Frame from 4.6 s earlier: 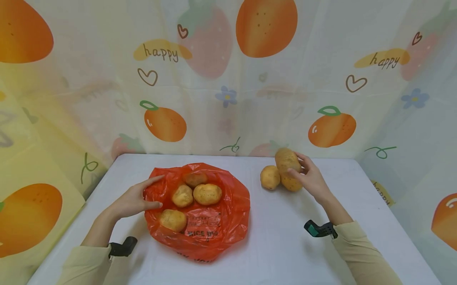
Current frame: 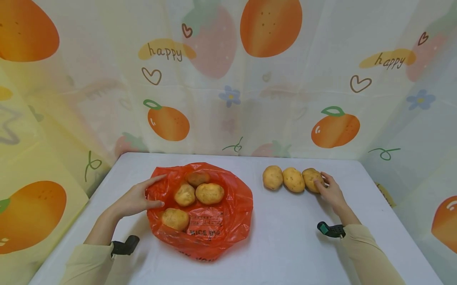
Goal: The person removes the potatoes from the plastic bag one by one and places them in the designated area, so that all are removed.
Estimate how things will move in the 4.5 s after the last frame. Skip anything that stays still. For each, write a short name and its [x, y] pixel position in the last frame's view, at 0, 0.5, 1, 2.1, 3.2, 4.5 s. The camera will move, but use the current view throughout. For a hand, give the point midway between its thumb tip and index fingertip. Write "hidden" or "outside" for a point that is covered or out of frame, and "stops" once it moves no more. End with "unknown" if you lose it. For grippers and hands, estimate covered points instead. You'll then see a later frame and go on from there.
right hand: [313, 175] [316, 173] [314, 170] [282, 163] [243, 165] [208, 178]

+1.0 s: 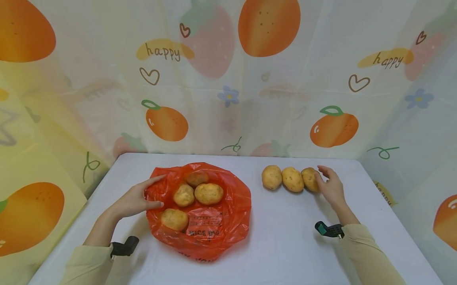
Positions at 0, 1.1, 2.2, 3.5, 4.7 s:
right hand: [312, 169] [281, 163] [241, 165] [207, 178] [208, 188]

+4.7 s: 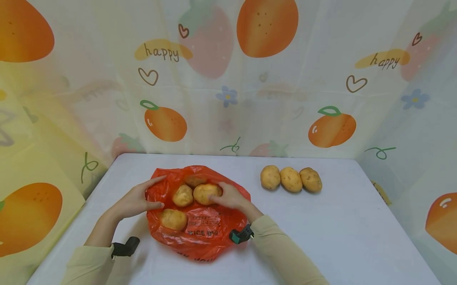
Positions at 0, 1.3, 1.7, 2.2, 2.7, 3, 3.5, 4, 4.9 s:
oval yellow potato: [207, 194] [206, 194] [207, 194] [205, 189] [208, 185] [216, 181] [236, 176] [256, 174] [271, 191]
right hand: [207, 189] [204, 190] [204, 191] [204, 186] [209, 183] [217, 180] [236, 177] [256, 176] [270, 191]

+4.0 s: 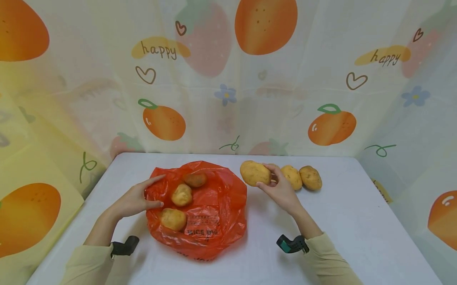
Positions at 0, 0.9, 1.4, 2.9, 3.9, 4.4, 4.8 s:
oval yellow potato: [255, 173] [271, 190] [275, 195] stops
right hand: [255, 175] [270, 189] [274, 194] [278, 194] [277, 185] [266, 185] [252, 185]

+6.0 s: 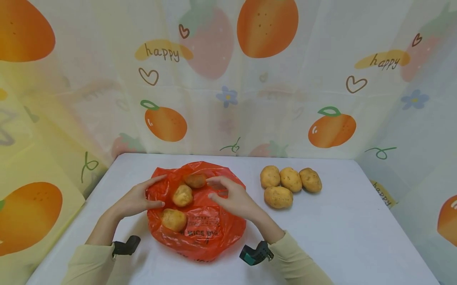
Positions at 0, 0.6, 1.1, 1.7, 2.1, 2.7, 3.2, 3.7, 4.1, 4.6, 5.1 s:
large yellow potato: [174, 220] [174, 220] [174, 220] [174, 220] [173, 219] [173, 218] [174, 216] [178, 212] [184, 209] [186, 206] [197, 201]
right hand: [204, 188] [183, 193] [175, 202] [169, 210] [166, 214] [166, 218] [169, 214] [175, 206] [180, 204] [183, 201] [194, 196]

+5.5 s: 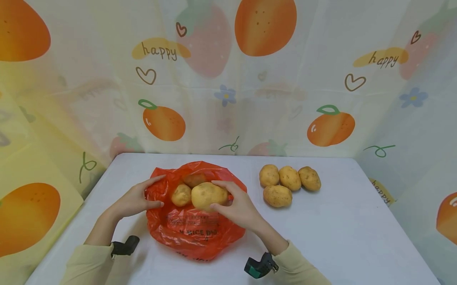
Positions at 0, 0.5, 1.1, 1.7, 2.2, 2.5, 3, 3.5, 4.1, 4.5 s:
large yellow potato: [209, 196] [231, 192] [257, 188] [289, 188] [307, 194] [310, 198] stops
right hand: [207, 193] [228, 189] [256, 187] [287, 185] [306, 191] [309, 194] stops

